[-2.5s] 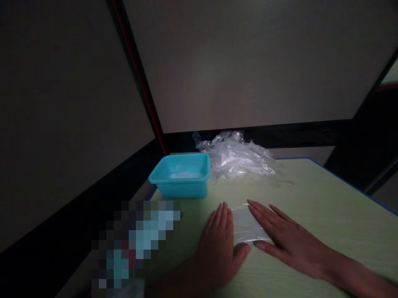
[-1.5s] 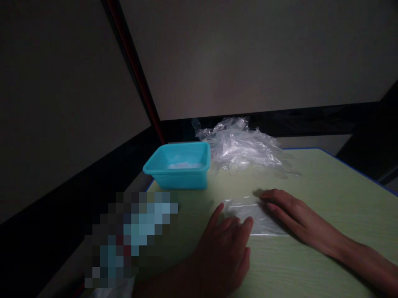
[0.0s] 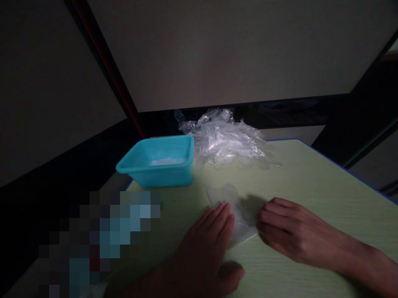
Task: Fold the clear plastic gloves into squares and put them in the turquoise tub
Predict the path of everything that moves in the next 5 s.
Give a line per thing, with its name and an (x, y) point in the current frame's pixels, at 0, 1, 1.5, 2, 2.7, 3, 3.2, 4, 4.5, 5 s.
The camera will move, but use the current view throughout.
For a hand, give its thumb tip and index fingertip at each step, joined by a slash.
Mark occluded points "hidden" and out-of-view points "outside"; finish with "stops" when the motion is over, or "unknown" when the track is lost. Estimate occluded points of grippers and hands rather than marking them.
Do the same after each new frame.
folded clear plastic glove: (231, 215) (236, 218) (239, 211) (237, 204) (234, 204) (233, 206) stops
left hand: (239, 268)/(237, 219) (224, 239)/(233, 225) (218, 226)/(229, 222) (220, 213)/(220, 199) (217, 211)/(204, 181) (217, 211)/(205, 182) (216, 211)/(205, 181) (232, 225)/(230, 197) (243, 240)/(227, 201) (243, 240)/(227, 200)
right hand: (260, 228)/(264, 240) (259, 237)/(247, 231) (256, 221)/(255, 227) (246, 204)/(255, 209) (248, 198)/(245, 185) (240, 211)/(229, 196) (229, 234)/(219, 201) (230, 233)/(219, 199) (231, 238)/(221, 199) (237, 233)/(229, 195)

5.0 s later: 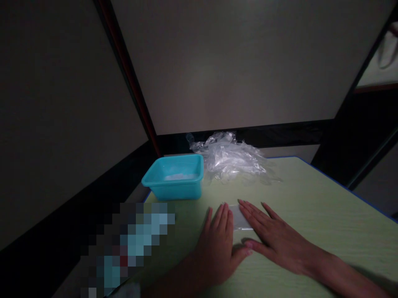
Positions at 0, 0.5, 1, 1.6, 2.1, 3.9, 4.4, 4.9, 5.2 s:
folded clear plastic glove: (238, 218) (239, 218) (240, 218) (239, 216) (249, 219) hidden (296, 190) (293, 191) (285, 182)
turquoise plastic tub: (175, 176) (175, 176) (175, 176) (175, 176) (175, 176) (231, 206) (239, 211) (247, 216) (246, 215)
left hand: (250, 251)/(234, 213) (248, 249)/(230, 207) (249, 249)/(231, 207) (240, 240)/(234, 209) (237, 217)/(232, 225) (226, 221)/(235, 227) unknown
right hand: (245, 244)/(236, 208) (249, 238)/(241, 207) (255, 223)/(251, 225) (255, 224)/(250, 228) (255, 200)/(257, 207) unknown

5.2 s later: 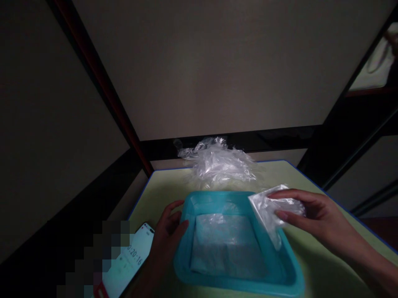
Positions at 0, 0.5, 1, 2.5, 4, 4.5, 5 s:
folded clear plastic glove: (275, 209) (256, 209) (271, 200) (234, 234) (232, 234) (227, 237) (227, 237)
turquoise plastic tub: (235, 242) (247, 249) (248, 253) (245, 250) stops
left hand: (193, 218)/(184, 204) (197, 231)/(182, 211) (196, 234)/(182, 217) stops
right hand: (273, 212)/(267, 200) (252, 214)/(236, 211) (271, 204)/(256, 171) (233, 227)/(223, 223) (243, 236)/(234, 243) (258, 259)/(230, 246) (264, 260)/(229, 247)

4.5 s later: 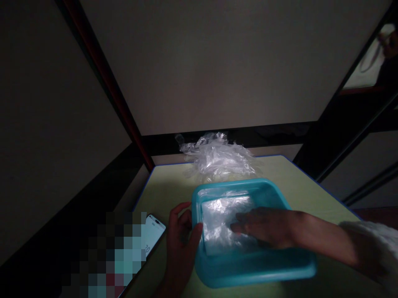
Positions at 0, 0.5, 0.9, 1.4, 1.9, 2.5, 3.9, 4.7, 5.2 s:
folded clear plastic glove: (229, 225) (228, 226) (227, 225) (228, 224) (220, 217) (164, 180) stops
turquoise plastic tub: (248, 233) (247, 232) (248, 232) (249, 230) (230, 212) (166, 178) stops
loose clear plastic glove: hidden hidden hidden hidden hidden (232, 175) (236, 216) (237, 221) (242, 222)
left hand: (204, 219)/(189, 206) (204, 218)/(190, 205) (203, 219)/(190, 205) (204, 218)/(190, 205) (186, 202)/(176, 192) (138, 180)/(132, 176) (210, 212)/(211, 201) (221, 221)/(225, 231) (223, 225)/(227, 232)
right hand: (258, 242)/(233, 232) (263, 243)/(231, 233) (247, 231)/(226, 231) (234, 232)/(214, 236) (250, 208)/(233, 208) (244, 182)/(236, 182) (251, 210)/(246, 211) (267, 212)/(253, 214) (256, 225)/(254, 230)

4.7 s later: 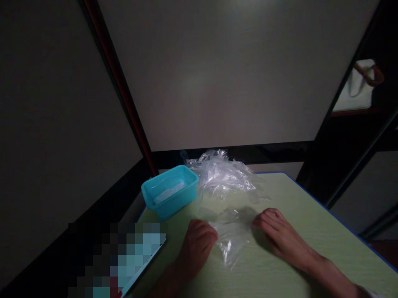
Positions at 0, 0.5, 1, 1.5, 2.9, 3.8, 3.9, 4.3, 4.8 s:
loose clear plastic glove: (233, 236) (237, 238) (257, 265) (242, 262) (237, 262) (239, 265) (239, 266) (238, 264) (237, 262)
left hand: (217, 235)/(220, 245) (218, 239)/(222, 247) (217, 247)/(212, 252) (218, 246)/(215, 232) (238, 269)/(234, 233) (222, 243)/(220, 218) (223, 245)/(219, 219) (215, 242)/(209, 218) (198, 221)/(200, 217)
right hand: (263, 229)/(249, 230) (251, 242)/(250, 248) (278, 241)/(281, 244) (252, 224)/(260, 223) (239, 245)/(228, 222) (236, 236)/(229, 212) (233, 239)/(228, 214) (234, 241)/(230, 215) (251, 215)/(245, 211)

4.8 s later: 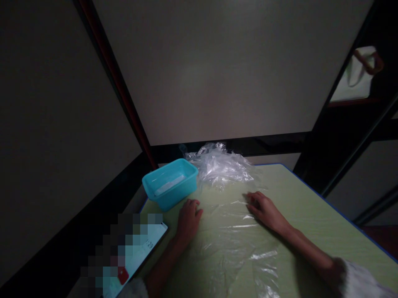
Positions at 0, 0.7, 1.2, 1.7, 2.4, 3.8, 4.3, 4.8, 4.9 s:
loose clear plastic glove: (235, 247) (229, 190) (230, 220) (230, 219) (229, 221) (234, 236) stops
left hand: (198, 211)/(200, 208) (199, 204)/(195, 206) (199, 243)/(199, 243) (206, 220)/(207, 220) (224, 241)/(225, 217) outside/(259, 270) (237, 282)/(242, 243) (245, 288)/(248, 255) (244, 289)/(248, 255)
right hand: (249, 204)/(243, 200) (258, 201)/(259, 205) (266, 224)/(256, 224) (254, 247)/(255, 252) (262, 256)/(262, 260) (255, 224)/(246, 210) (255, 214)/(246, 201) (247, 216)/(239, 209) (245, 222)/(235, 216)

